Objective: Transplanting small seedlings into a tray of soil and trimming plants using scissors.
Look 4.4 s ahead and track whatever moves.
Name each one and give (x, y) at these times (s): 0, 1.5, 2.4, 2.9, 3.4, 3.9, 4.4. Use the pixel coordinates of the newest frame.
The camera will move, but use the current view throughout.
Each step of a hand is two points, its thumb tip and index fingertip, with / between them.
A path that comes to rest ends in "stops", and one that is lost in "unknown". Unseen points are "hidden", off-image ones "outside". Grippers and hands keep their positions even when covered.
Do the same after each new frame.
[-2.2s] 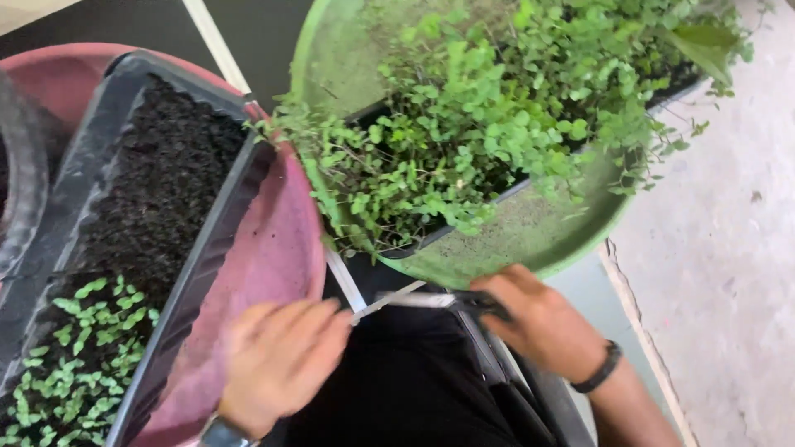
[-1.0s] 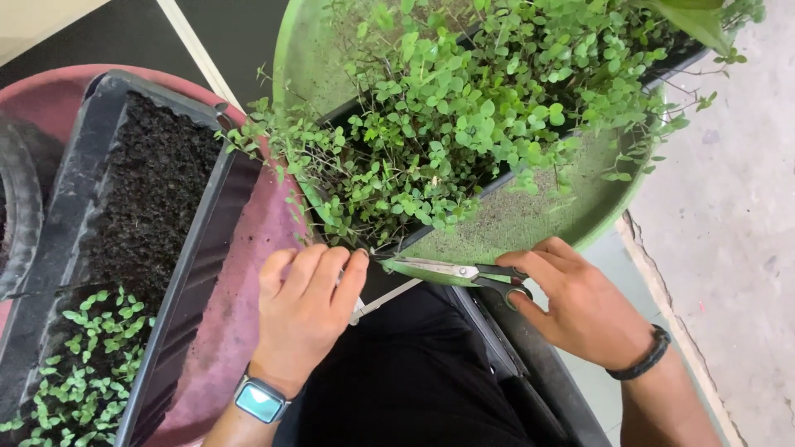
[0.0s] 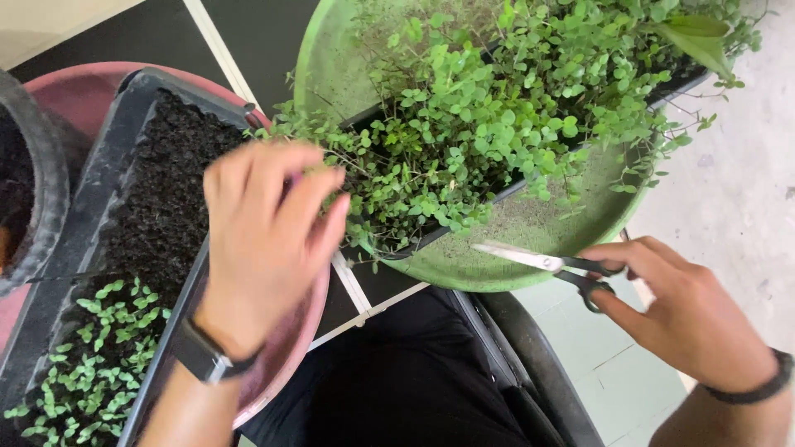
black-handled scissors: (550, 263) (462, 180) (475, 176) (516, 123) (468, 181) stops
left hand: (347, 202)/(336, 192) (365, 139)/(350, 150) (365, 121)/(356, 127) (360, 115)/(357, 131) (363, 120)/(358, 135) (356, 119)/(354, 141) (355, 129)/(359, 142)
right hand: (594, 298)/(586, 260) (520, 206)/(534, 197) (544, 190)/(540, 179) (570, 161)/(569, 163) (532, 209)/(552, 196) (535, 206)/(555, 192) (531, 206)/(550, 188)

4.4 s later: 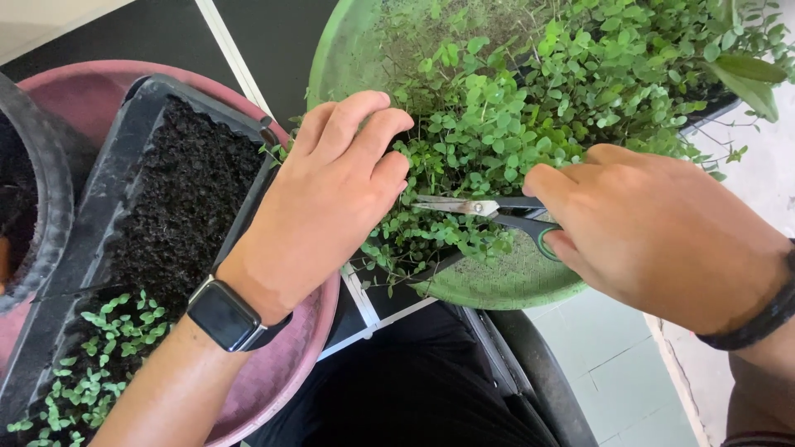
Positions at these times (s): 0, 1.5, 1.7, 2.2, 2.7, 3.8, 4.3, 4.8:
black-handled scissors: (484, 207) (393, 329) (292, 371) (256, 351) (261, 340) hidden hidden hidden
thin metal planting tool: (75, 293) hidden hidden hidden hidden hidden hidden (66, 318)
small leafy seedling cutting: hidden (67, 265) outside outside outside (24, 355) hidden hidden
left hand: (376, 158)/(380, 173) (51, 267)/(46, 278) outside (17, 390)/outside (11, 366)/outside (43, 362)/(0, 356) outside (60, 322)/(57, 299)
right hand: (554, 240)/(575, 224) (461, 344)/(434, 299) (349, 357)/(309, 344) (284, 335)/(261, 332) (308, 314)/(239, 318) (59, 312)/(60, 313) (75, 309)/(73, 320) (92, 341)/(95, 339)

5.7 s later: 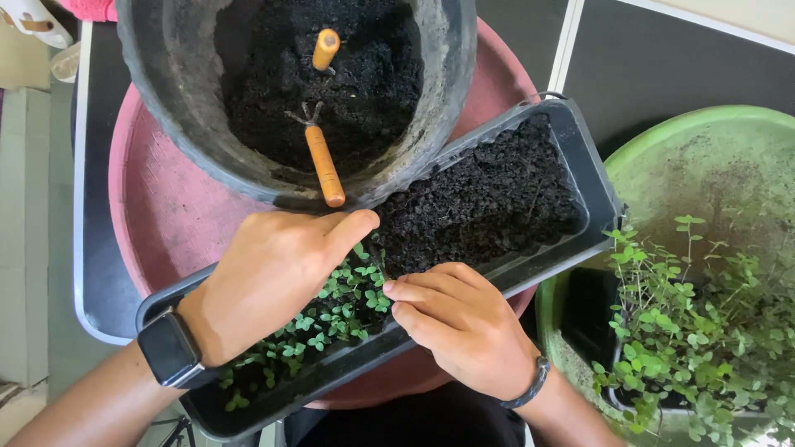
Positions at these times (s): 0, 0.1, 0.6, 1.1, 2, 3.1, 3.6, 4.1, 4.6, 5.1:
thin metal planting tool: (383, 273) (383, 272) (388, 274) (395, 271) (416, 271) (398, 261) (400, 265) (407, 268) stops
left hand: (324, 239)/(351, 234) (324, 238)/(350, 235) (325, 238)/(358, 235) (330, 239)/(362, 230) (330, 248)/(368, 232) (338, 238)/(357, 245) (340, 242)/(352, 245) (342, 245)/(366, 221) (354, 240)/(381, 223) (348, 243)/(376, 220)
right hand: (397, 312)/(402, 313) (397, 312)/(401, 313) (402, 313)/(403, 314) (416, 316)/(414, 314) (454, 317)/(446, 317) (424, 297)/(411, 292) (425, 305)/(413, 301) (427, 312)/(417, 303) stops

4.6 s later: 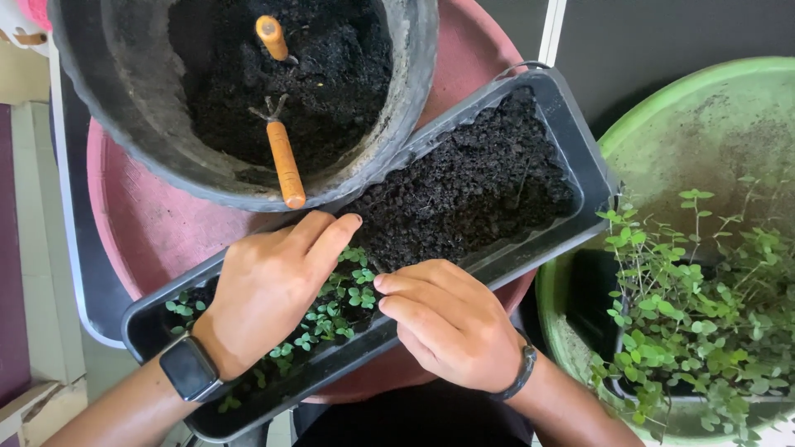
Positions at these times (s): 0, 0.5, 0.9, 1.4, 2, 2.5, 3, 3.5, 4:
thin metal planting tool: (376, 267) (375, 268) (374, 268) (375, 267) (371, 264) (363, 264) (368, 265) (356, 259) (298, 338)
small leafy seedling cutting: hidden (338, 243) (325, 239) (311, 240) (309, 255) hidden hidden hidden (265, 280)
left hand: (327, 239)/(352, 219) (321, 242)/(346, 217) (309, 239)/(329, 222) (306, 238)/(321, 217) (309, 247)/(319, 241) (299, 259)/(310, 253) (332, 251)/(335, 251) (296, 266)/(309, 251) (270, 352)/(289, 320)
right hand: (394, 317)/(387, 306) (397, 310)/(388, 306) (398, 312)/(389, 305) (399, 313)/(388, 304) (393, 310)/(383, 298) (391, 309)/(382, 302) (393, 308)/(383, 300) (383, 298)/(368, 284) (323, 409)/(317, 395)

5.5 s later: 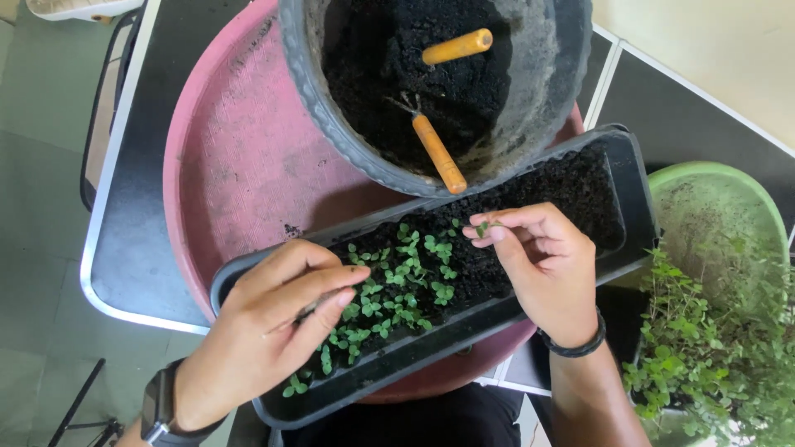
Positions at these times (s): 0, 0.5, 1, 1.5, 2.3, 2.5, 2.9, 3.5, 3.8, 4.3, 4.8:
thin metal planting tool: (317, 305) (317, 300) (312, 303) (312, 303) (313, 304) (312, 304) (312, 304) (430, 362) (609, 275) (601, 259) (584, 265)
small leafy seedling cutting: (483, 228) (483, 225) (482, 226) (468, 222) hidden hidden hidden (455, 220) stops
left hand: (349, 296)/(367, 267) (342, 293)/(362, 263) (342, 290)/(360, 263) (342, 290)/(360, 263) (346, 291)/(361, 264) (345, 293)/(361, 265) (345, 291)/(360, 267) (462, 326)/(460, 307) (536, 275)/(548, 234) (477, 212)/(465, 218) (479, 228)/(461, 239)
right hand: (493, 231)/(492, 224) (495, 226)/(495, 226) (476, 239)/(485, 215) (458, 232)/(464, 215) (450, 215)/(449, 225) (458, 215)/(450, 230) (456, 220)/(443, 226) (460, 329)/(468, 290) (565, 269)/(569, 258) (592, 259)/(573, 250) (612, 269)/(589, 267)

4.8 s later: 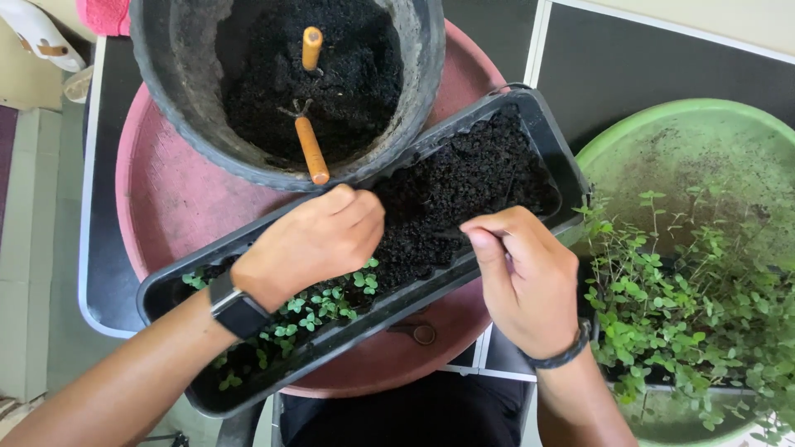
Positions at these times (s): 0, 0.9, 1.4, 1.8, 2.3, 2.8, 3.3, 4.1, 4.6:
thin metal planting tool: (457, 232) (390, 227) (424, 224) (401, 228) (386, 231) (389, 237) (385, 236) (381, 231) (392, 220)
left hand: (371, 212)/(362, 226) (337, 215)/(347, 209) (308, 238)/(316, 230) (269, 289)/(258, 275) (260, 297)/(247, 286) stops
right hand: (480, 231)/(468, 233) (408, 233)/(394, 233) (440, 229)/(429, 229) (421, 235)/(411, 235) (404, 241)/(395, 238) (410, 248)/(402, 245) (401, 251)/(394, 246) (404, 240)/(389, 237) (412, 229)/(403, 229)

